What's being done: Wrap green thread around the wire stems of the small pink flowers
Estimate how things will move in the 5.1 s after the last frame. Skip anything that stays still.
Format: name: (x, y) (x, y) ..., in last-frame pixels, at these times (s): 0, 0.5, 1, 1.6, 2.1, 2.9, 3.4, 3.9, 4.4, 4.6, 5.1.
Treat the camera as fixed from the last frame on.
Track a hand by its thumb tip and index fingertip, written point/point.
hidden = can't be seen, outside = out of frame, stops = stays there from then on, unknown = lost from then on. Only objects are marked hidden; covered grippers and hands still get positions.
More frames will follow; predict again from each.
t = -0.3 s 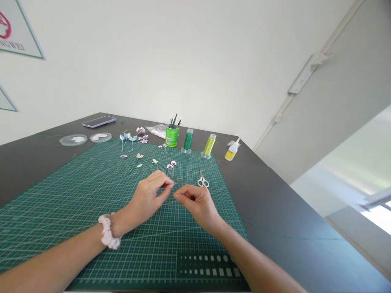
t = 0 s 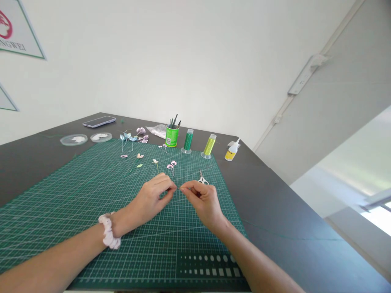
right hand: (181, 188)/(180, 198) (180, 186)/(181, 193) (171, 196)/(177, 203) (176, 195)/(177, 205) (183, 187)/(182, 195) (172, 196)/(176, 203) (174, 195)/(177, 202) (177, 194)/(174, 204) (176, 196)/(172, 205) (176, 196)/(172, 205) (178, 194)/(173, 201)

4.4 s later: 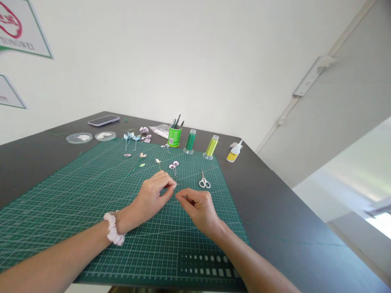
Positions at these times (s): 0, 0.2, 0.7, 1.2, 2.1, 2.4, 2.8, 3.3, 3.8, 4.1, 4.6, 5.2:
small pink flower sprig with green thread-wrapped wire stem: (177, 185) (177, 186) (178, 187) (179, 189) (178, 188) (175, 184) (178, 187) (182, 191) (176, 184) (177, 186) (181, 192) (177, 186)
left hand: (174, 183)/(174, 192) (174, 183)/(174, 192) (175, 186)/(176, 194) (175, 189)/(176, 195) (174, 186)/(174, 194) (171, 183)/(171, 191) (175, 187)/(175, 195) (178, 191)/(178, 199) (171, 183)/(171, 191) (173, 184)/(173, 193) (178, 192)/(178, 201) (173, 185)/(173, 193)
right hand: (178, 196)/(174, 205) (179, 196)/(174, 205) (181, 194)/(175, 201) (184, 192)/(179, 198) (179, 190)/(181, 196) (177, 195)/(177, 204) (186, 189)/(182, 195) (184, 187)/(184, 194) (175, 194)/(178, 203) (183, 194)/(177, 201) (186, 187)/(184, 194) (175, 194)/(179, 200)

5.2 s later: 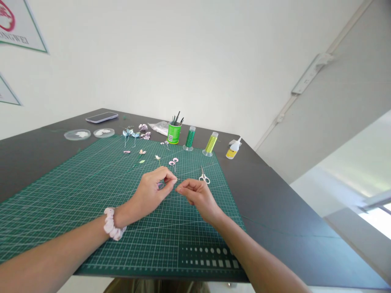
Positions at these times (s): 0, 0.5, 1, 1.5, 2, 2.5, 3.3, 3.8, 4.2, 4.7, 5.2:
small pink flower sprig with green thread-wrapped wire stem: (177, 181) (178, 182) (181, 187) (178, 181) (176, 180) (181, 186) (177, 180) (178, 183) (182, 188) (178, 182) (178, 181)
left hand: (173, 179)/(173, 187) (175, 180)/(175, 189) (178, 187)/(176, 196) (174, 179)/(174, 186) (173, 179)/(172, 187) (178, 186)/(177, 195) (172, 178)/(172, 185) (175, 181)/(174, 190) (178, 188)/(177, 196) (174, 180)/(173, 188) (174, 180)/(173, 189)
right hand: (175, 188)/(179, 194) (183, 187)/(178, 195) (185, 182)/(185, 190) (176, 189)/(181, 193) (179, 191)/(175, 199) (186, 183)/(182, 191) (176, 189)/(179, 198) (184, 187)/(178, 194) (186, 181)/(184, 189) (178, 187)/(180, 193) (183, 187)/(178, 195)

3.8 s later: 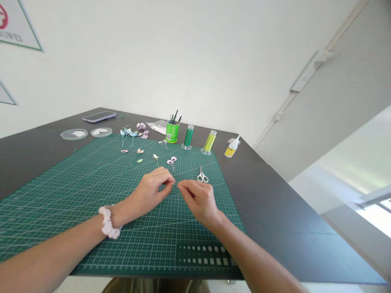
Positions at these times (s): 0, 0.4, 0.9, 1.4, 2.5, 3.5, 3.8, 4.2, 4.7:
right hand: (181, 185)/(175, 193) (183, 180)/(181, 188) (175, 186)/(177, 192) (180, 185)/(176, 194) (173, 187)/(177, 194) (177, 183)/(179, 189) (171, 188)/(177, 194) (176, 188)/(175, 197) (183, 180)/(181, 187)

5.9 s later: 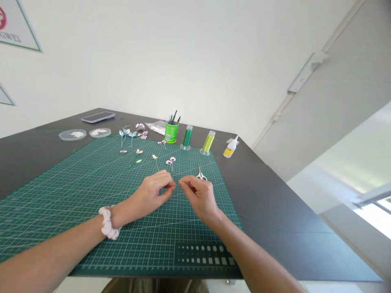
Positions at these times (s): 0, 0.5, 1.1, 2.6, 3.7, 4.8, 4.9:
right hand: (182, 182)/(177, 191) (175, 185)/(179, 190) (177, 186)/(175, 196) (179, 184)/(176, 192) (173, 187)/(176, 195) stops

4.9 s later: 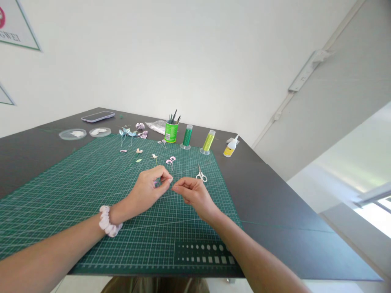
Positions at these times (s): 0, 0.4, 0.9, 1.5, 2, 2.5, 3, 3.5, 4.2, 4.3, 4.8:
small pink flower sprig with green thread-wrapped wire stem: (173, 179) (174, 181) (178, 187) (172, 179) (177, 185) (175, 182) (173, 180) (177, 185) (174, 180) stops
left hand: (169, 179)/(167, 186) (170, 181)/(170, 189) (175, 186)/(172, 194) (168, 178)/(167, 186) (172, 185)/(170, 193) (173, 182)/(170, 190) (169, 178)/(168, 187) (174, 185)/(171, 193) (171, 180)/(170, 187) stops
right hand: (170, 187)/(175, 193) (180, 183)/(176, 191) (177, 183)/(180, 189) (175, 186)/(176, 194) (180, 180)/(180, 188) (174, 187)/(178, 192) (177, 187)/(175, 196) (179, 182)/(180, 189) (175, 187)/(176, 191) (175, 187)/(177, 191) (178, 184)/(175, 193)

